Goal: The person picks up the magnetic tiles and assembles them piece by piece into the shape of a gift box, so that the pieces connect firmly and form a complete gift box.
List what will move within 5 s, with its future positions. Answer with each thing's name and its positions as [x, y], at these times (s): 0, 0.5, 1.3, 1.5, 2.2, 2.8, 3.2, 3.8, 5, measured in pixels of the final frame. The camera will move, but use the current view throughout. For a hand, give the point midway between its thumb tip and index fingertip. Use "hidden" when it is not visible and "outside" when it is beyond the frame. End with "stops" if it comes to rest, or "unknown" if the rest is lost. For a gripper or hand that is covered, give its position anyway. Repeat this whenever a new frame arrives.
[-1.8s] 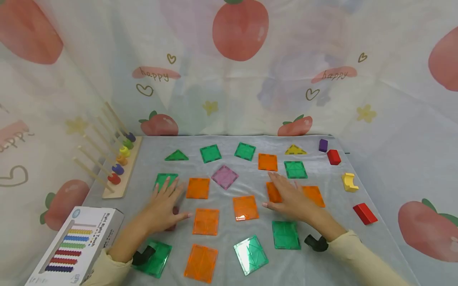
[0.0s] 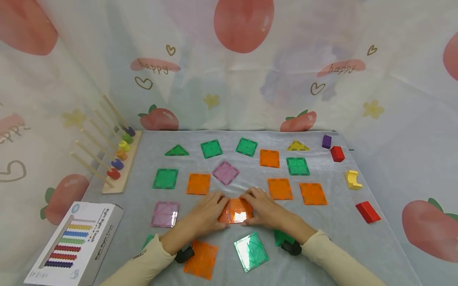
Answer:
purple square magnetic tile: [225, 173] [225, 173] [238, 184] [237, 187] stops
orange square magnetic tile: [198, 184] [198, 184] [198, 184] [198, 184] [198, 184] [203, 182] [219, 187] stops
orange square magnetic tile: [280, 189] [280, 189] [280, 189] [280, 189] [280, 189] [280, 189] [280, 189] [280, 185] [258, 186]
left hand: [230, 213] [234, 213] [231, 214] [230, 214] [213, 192] [205, 185] [219, 188] [231, 197] [231, 196]
right hand: [241, 213] [233, 179] [240, 184] [240, 188] [235, 200] [236, 201] [236, 201] [258, 190] [254, 188]

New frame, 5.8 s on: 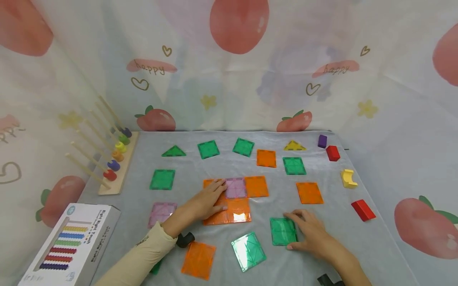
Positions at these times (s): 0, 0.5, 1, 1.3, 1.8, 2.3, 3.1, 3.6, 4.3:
green square magnetic tile: [283, 231] [275, 223] [259, 208] [254, 207] stops
purple square magnetic tile: [161, 214] [161, 214] [161, 214] [161, 214] [163, 213] [194, 211] [197, 211] [192, 214] [192, 214]
green square magnetic tile: [162, 180] [162, 180] [162, 180] [162, 180] [162, 180] [162, 180] [162, 180] [168, 180] [186, 182]
left hand: [228, 197] [228, 197] [228, 197] [215, 199] [169, 216] [196, 213] [203, 214] [176, 180] [190, 183]
right hand: [286, 233] [278, 225] [256, 210] [243, 207] stops

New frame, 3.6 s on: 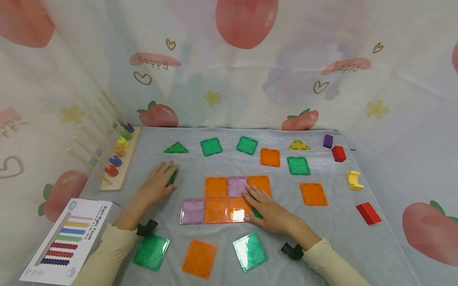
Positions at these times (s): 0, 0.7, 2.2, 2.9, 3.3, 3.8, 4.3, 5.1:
green square magnetic tile: [170, 178] [188, 180] [194, 187] stops
green square magnetic tile: [211, 146] [211, 146] [210, 146] [212, 150] [216, 168] stops
green square magnetic tile: [247, 145] [247, 145] [247, 145] [247, 145] [247, 145] [244, 144] [240, 158] [236, 167]
left hand: [178, 178] [192, 181] [210, 192] stops
right hand: [245, 207] [244, 207] [211, 145] [214, 150] [217, 167] [245, 145] [240, 157] [236, 178]

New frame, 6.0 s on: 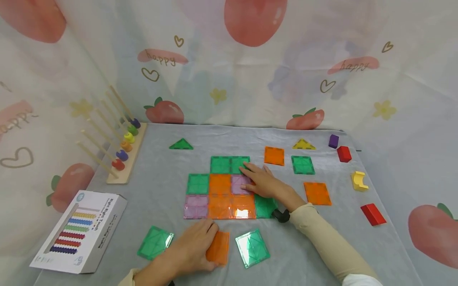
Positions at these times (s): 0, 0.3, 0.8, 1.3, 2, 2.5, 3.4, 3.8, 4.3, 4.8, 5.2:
orange square magnetic tile: [218, 248] [222, 233] [223, 235] [223, 235] [223, 235] [223, 235] hidden hidden [230, 236] [228, 221] [227, 217]
green square magnetic tile: [253, 249] [253, 249] [253, 249] [251, 249] [244, 233] [246, 233] [246, 233] [246, 233] [246, 233] [248, 221] [248, 216]
left hand: [219, 249] [224, 236] [227, 234] [227, 233] [228, 231] [233, 233] [242, 232] [242, 234] [239, 238] [234, 230] [235, 223]

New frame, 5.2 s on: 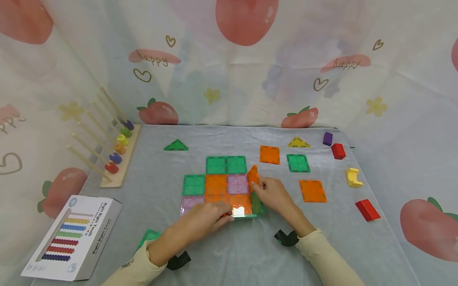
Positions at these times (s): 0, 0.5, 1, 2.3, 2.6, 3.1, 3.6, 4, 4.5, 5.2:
green square magnetic tile: [194, 185] [194, 185] [194, 185] [203, 177] stops
left hand: [231, 223] [228, 210] [190, 199] [213, 196] [211, 196] [210, 195] [211, 197] [212, 197] [213, 196] [207, 174]
right hand: [259, 190] [250, 177] [250, 176] [249, 177] [250, 162] [224, 158] [226, 160] [224, 157] [226, 169] [270, 153]

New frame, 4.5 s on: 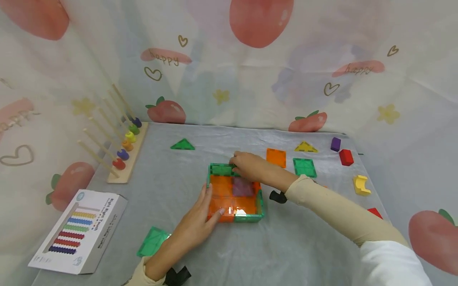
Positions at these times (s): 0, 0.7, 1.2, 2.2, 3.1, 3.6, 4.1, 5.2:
orange square magnetic tile: [276, 157] [275, 157] [267, 151] [220, 176] stops
green square magnetic tile: [305, 168] [305, 168] [305, 168] hidden [305, 167] [287, 161] [245, 176] [247, 176]
left hand: [218, 197] [213, 175] [213, 173] [217, 176] [218, 178] [218, 178] [219, 178] [214, 185]
right hand: [233, 170] [277, 156] [269, 154] [225, 176] [307, 167] [287, 163] [244, 177] [323, 204]

